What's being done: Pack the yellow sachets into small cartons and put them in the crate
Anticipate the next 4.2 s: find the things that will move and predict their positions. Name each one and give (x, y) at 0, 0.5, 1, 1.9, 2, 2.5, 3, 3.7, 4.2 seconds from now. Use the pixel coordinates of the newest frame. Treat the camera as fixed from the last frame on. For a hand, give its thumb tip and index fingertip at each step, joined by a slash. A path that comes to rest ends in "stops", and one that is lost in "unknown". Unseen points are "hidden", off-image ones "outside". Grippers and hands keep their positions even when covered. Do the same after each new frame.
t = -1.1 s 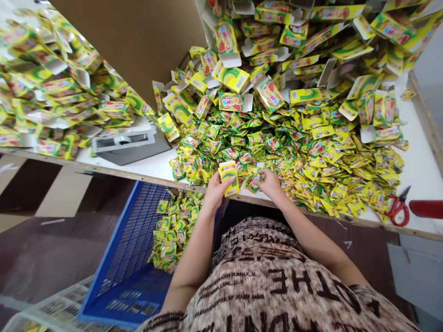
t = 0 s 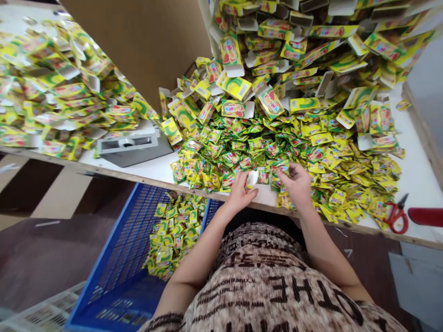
small yellow carton: (249, 180) (259, 178) (265, 189) (262, 190) (264, 191) (269, 193) (268, 192) (268, 193) (245, 198)
bunch of yellow-green sachets: (282, 172) (275, 175) (270, 177) (265, 180) (267, 182) hidden hidden hidden hidden
left hand: (256, 190)/(253, 174) (272, 184)/(264, 177) (272, 188)/(268, 185) (267, 191)/(265, 183) (267, 192)/(266, 183) (265, 185)/(270, 182) (268, 183)/(268, 179) (269, 185)/(270, 184) (246, 197)/(245, 191)
right hand: (272, 173)/(277, 171) (277, 179)/(275, 175) (280, 177)/(268, 175) (266, 187)/(265, 185) (266, 185)/(266, 185) (278, 186)/(275, 184) (272, 184)/(268, 182) (270, 186)/(269, 185) (281, 174)/(281, 166)

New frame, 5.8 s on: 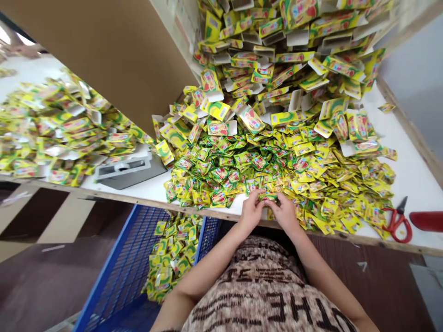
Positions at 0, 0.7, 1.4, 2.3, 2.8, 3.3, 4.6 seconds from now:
small yellow carton: (217, 110) (235, 137) (250, 181) (252, 203) (255, 206) (254, 204) hidden
bunch of yellow-green sachets: (269, 196) (272, 203) (287, 193) (256, 194) hidden hidden hidden
left hand: (265, 202)/(267, 193) (235, 146)/(242, 135) (256, 186)/(251, 174) (258, 204)/(256, 199) (254, 204)/(255, 200) (251, 195)/(252, 190) (188, 262)/(183, 259)
right hand: (266, 199)/(271, 203) (267, 204)/(268, 203) (278, 192)/(280, 187) (255, 196)/(257, 197) (258, 203)/(260, 201) (254, 196)/(255, 195) (297, 187)/(294, 179)

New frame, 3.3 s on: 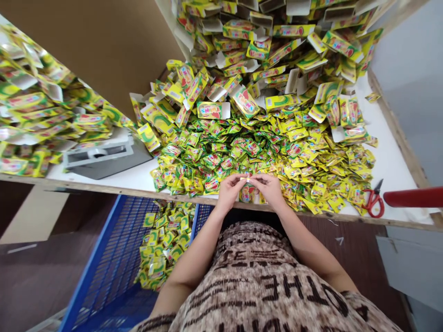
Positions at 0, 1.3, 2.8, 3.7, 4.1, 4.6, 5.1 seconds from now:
small yellow carton: (210, 111) (210, 111) (210, 111) (255, 175) (253, 185) (254, 188) (252, 191)
left hand: (247, 180)/(247, 175) (183, 248)/(177, 246) (248, 164)/(253, 161) (253, 186)/(249, 169) (261, 190)/(254, 181) (258, 193)/(254, 185) (248, 189)/(254, 184)
right hand: (250, 180)/(250, 180) (290, 172)/(288, 164) (263, 179)/(267, 177) (263, 170)/(262, 171) (260, 182)/(255, 179) (263, 183)/(260, 178) (258, 190)/(258, 187)

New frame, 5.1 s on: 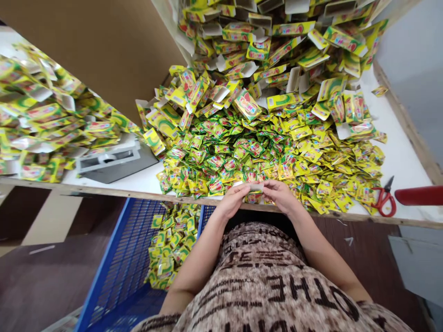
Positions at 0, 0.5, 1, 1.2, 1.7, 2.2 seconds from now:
small yellow carton: (255, 192) (255, 189) (249, 189) (248, 189) (248, 192) (233, 199)
left hand: (252, 189)/(258, 185) (252, 184)/(252, 183) (250, 181)/(246, 180) (244, 178)/(245, 176) (248, 187)/(249, 183) (230, 194)/(232, 187)
right hand: (262, 190)/(261, 188) (258, 188)/(254, 183) (252, 179)/(248, 177) (251, 180)/(250, 177) (250, 189)/(250, 183) (280, 174)/(275, 166)

